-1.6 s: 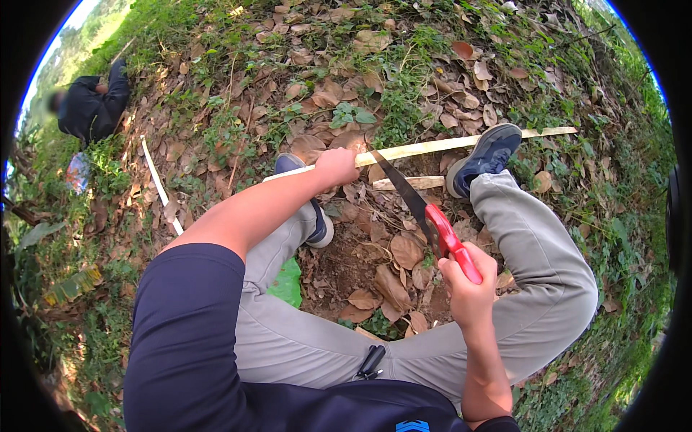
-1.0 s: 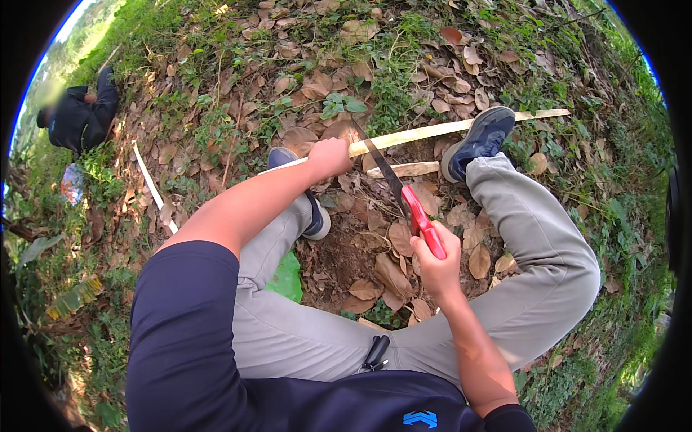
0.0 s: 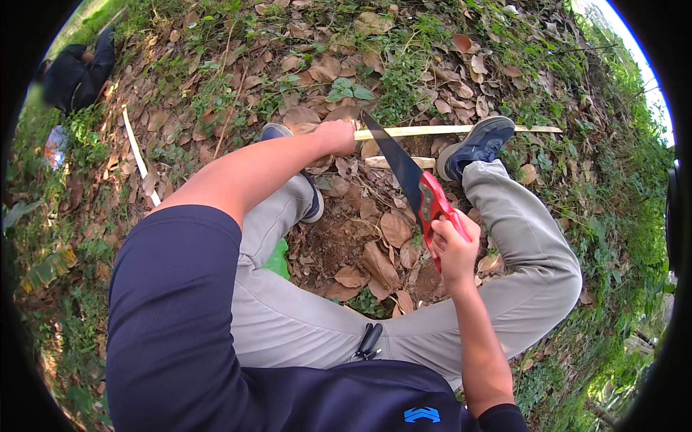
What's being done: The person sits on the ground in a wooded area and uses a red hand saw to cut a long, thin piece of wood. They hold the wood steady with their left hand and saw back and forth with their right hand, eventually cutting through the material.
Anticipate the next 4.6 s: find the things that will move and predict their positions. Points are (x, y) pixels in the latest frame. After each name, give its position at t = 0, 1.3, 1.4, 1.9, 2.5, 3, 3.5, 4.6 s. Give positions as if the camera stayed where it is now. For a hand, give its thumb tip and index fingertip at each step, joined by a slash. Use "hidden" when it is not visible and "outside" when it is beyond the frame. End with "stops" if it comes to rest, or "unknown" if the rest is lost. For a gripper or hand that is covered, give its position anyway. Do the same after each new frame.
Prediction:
red-handled hand saw: (418, 188) (410, 199) (404, 197) (405, 199) (424, 193) (407, 146) (422, 190) (425, 184)
right hand: (434, 218)/(440, 225) (416, 244)/(424, 251) (410, 243)/(416, 250) (419, 244)/(424, 251) (455, 227)/(458, 233) (428, 150)/(430, 155) (448, 218)/(454, 227) (451, 209)/(457, 218)

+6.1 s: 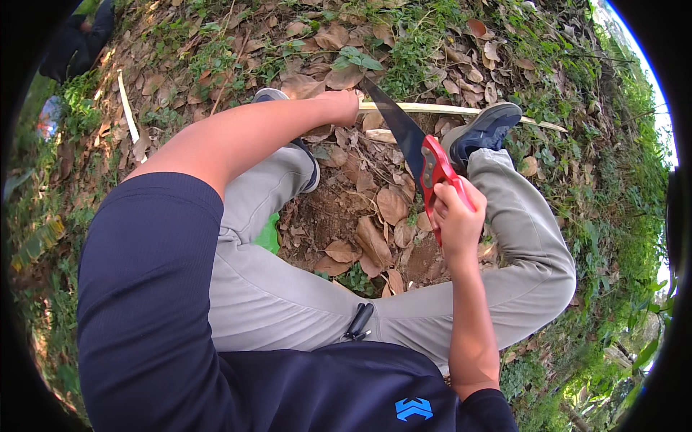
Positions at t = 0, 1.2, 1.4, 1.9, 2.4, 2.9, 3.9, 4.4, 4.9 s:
red-handled hand saw: (418, 154) (419, 147) (433, 161) (439, 168) (418, 155) (415, 158) (411, 127) (414, 127) (431, 145)
right hand: (439, 183)/(442, 194) (431, 183)/(432, 194) (455, 192)/(458, 201) (471, 195)/(475, 205) (440, 189)/(445, 198) (432, 197)/(436, 206) (424, 155)/(425, 168) (421, 160)/(423, 169) (453, 176)/(454, 185)

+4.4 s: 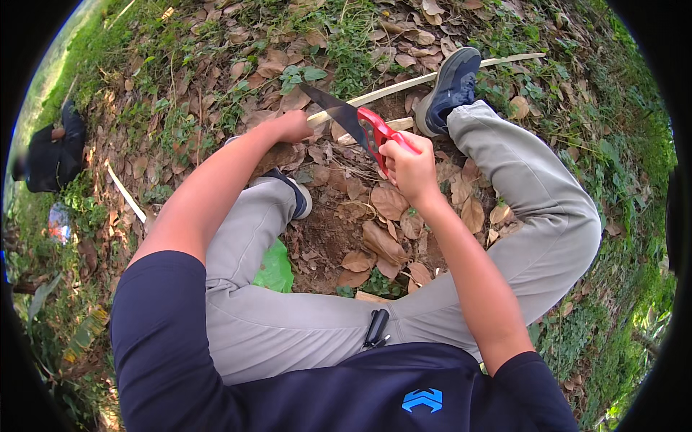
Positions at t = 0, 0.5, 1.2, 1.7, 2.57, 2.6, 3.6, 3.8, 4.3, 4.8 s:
red-handled hand saw: (359, 125) (379, 137) (357, 147) (342, 130) (363, 145) (358, 142) (358, 148) (358, 147) (362, 147) (358, 154)
right hand: (380, 153)/(386, 162) (416, 157)/(420, 166) (382, 188)/(391, 193) (369, 159)/(378, 170) (394, 178)/(402, 187) (389, 176)/(398, 184) (385, 187)/(396, 195) (386, 189)/(399, 197) (395, 194)/(407, 199) (392, 203)/(401, 207)

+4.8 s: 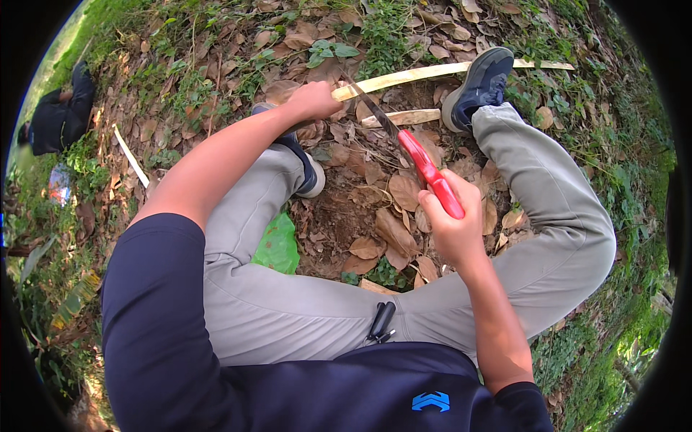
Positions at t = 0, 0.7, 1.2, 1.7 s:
red-handled hand saw: (399, 137) (407, 147) (405, 155) (404, 143)

